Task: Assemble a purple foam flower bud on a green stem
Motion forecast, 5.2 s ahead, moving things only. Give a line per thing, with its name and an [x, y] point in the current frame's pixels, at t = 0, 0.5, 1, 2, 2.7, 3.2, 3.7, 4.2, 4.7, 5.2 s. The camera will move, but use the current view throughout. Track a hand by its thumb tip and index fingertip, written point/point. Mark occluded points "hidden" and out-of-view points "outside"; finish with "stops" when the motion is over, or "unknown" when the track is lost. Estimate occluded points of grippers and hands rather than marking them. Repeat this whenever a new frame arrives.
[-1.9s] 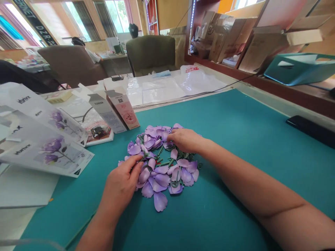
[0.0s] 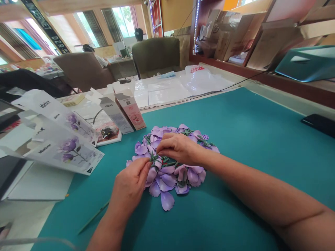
green plastic flower stem: [118, 194] [117, 195] [116, 197] [143, 169] [127, 168] [104, 143] [98, 167] [129, 162] [126, 165] [129, 156]
left hand: [149, 163]/[153, 162] [151, 164]/[154, 166] [153, 165]/[155, 168] [153, 162]/[152, 161] [130, 155]/[131, 150] [105, 136]/[100, 130] [103, 158]/[102, 154] [127, 148]/[127, 145] [132, 148]/[133, 142] [132, 143]/[135, 136]
right hand: [159, 153]/[157, 157] [159, 153]/[160, 159] [159, 155]/[159, 160] [171, 125]/[172, 126] unknown

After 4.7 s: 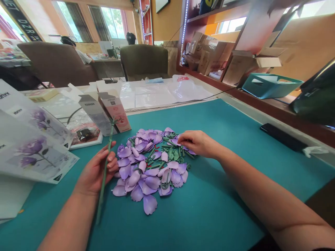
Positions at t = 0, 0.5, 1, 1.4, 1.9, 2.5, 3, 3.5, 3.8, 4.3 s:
green plastic flower stem: [106, 169] [110, 159] [120, 163] [122, 161] [124, 160] [123, 162] [123, 162] [118, 160] stops
left hand: [114, 150]/[115, 144] [115, 145]/[118, 138] [124, 148]/[127, 142] [128, 149]/[132, 142] [131, 149]/[134, 143] [129, 148]/[133, 142] [128, 149]/[132, 142] [121, 146]/[125, 140] [120, 145]/[122, 139] [120, 145]/[122, 139]
right hand: [182, 142]/[178, 146] [171, 151]/[167, 154] [175, 146]/[173, 149] [176, 147]/[174, 150] [180, 150]/[177, 153] [169, 157]/[166, 161] [163, 160]/[156, 164] [156, 148]/[150, 150] [157, 143]/[152, 147] [159, 140]/[151, 143]

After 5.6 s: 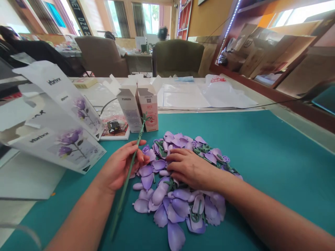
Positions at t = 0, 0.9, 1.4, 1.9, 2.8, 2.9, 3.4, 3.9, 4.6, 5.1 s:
green plastic flower stem: [129, 174] [134, 174] [138, 174] [137, 168] [152, 180] [151, 180] [146, 174] [155, 180] [147, 171] [159, 182]
left hand: [138, 148]/[143, 143] [143, 149]/[150, 146] [149, 151]/[154, 150] [145, 148]/[149, 147] [165, 163]/[167, 164] [164, 161]/[166, 162] [157, 155]/[159, 156] [166, 164]/[168, 166] [154, 154]/[157, 154] [168, 164]/[170, 166]
right hand: [169, 176]/[167, 173] [180, 183]/[179, 187] [196, 174]/[199, 181] [202, 164]/[199, 173] [191, 179]/[184, 188] [193, 177]/[186, 184] [185, 174]/[172, 175] [189, 177]/[186, 177] [193, 158]/[190, 162] [198, 175]/[193, 175]

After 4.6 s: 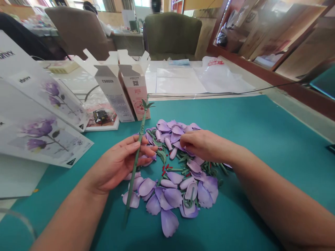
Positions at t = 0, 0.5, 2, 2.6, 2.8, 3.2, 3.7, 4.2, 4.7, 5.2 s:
green plastic flower stem: [136, 162] [148, 172] [146, 177] [157, 182] [156, 181] [158, 179] [159, 177] [157, 177] stops
left hand: [144, 143]/[147, 143] [158, 154]/[161, 155] [162, 153]/[162, 152] [173, 160]/[170, 148] [172, 159]/[169, 147] [172, 159]/[169, 148] [173, 160]/[169, 152] [164, 151]/[165, 149] [163, 146]/[160, 163] [164, 148]/[161, 164]
right hand: [187, 146]/[184, 150] [192, 163]/[187, 162] [173, 165]/[173, 168] [171, 147]/[170, 152] [171, 146]/[171, 152] [171, 147]/[171, 152] [170, 149]/[169, 155] [168, 147]/[168, 151] [163, 153]/[167, 157] [164, 155]/[167, 158]

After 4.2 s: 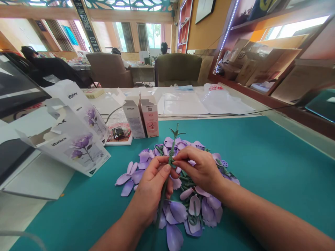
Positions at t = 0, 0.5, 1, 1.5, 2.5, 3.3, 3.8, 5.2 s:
green plastic flower stem: [165, 185] [165, 185] [165, 186] [164, 186] [153, 186] [155, 188] [163, 183] hidden
left hand: [171, 163]/[172, 162] [170, 159]/[168, 173] [171, 161]/[169, 174] [171, 160]/[169, 173] [157, 154]/[160, 161] [161, 156]/[163, 164] [168, 161]/[170, 169] unknown
right hand: [175, 160]/[175, 164] [170, 164]/[174, 169] [171, 166]/[173, 169] [171, 167]/[176, 166] [193, 169]/[192, 176] [186, 168]/[185, 171] [177, 163]/[176, 166] [172, 167]/[170, 172]

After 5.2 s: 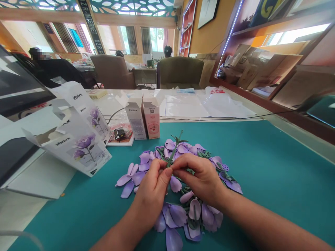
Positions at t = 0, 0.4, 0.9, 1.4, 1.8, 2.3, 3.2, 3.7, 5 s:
green plastic flower stem: hidden [162, 181] [163, 182] [163, 185] [153, 188] [148, 186] [148, 187] [151, 185] [156, 181]
pile of purple petals and green parts: [177, 187] [177, 187] [177, 187] [177, 187] [177, 187] [177, 186] [178, 186] [184, 186] [182, 187]
right hand: [173, 169]/[171, 174] [173, 169]/[171, 173] [174, 166]/[177, 166] [174, 168]/[173, 173] [189, 152]/[186, 155] [195, 165]/[191, 168] [189, 165]/[183, 167] [198, 153]/[190, 154] [215, 183]/[209, 186]

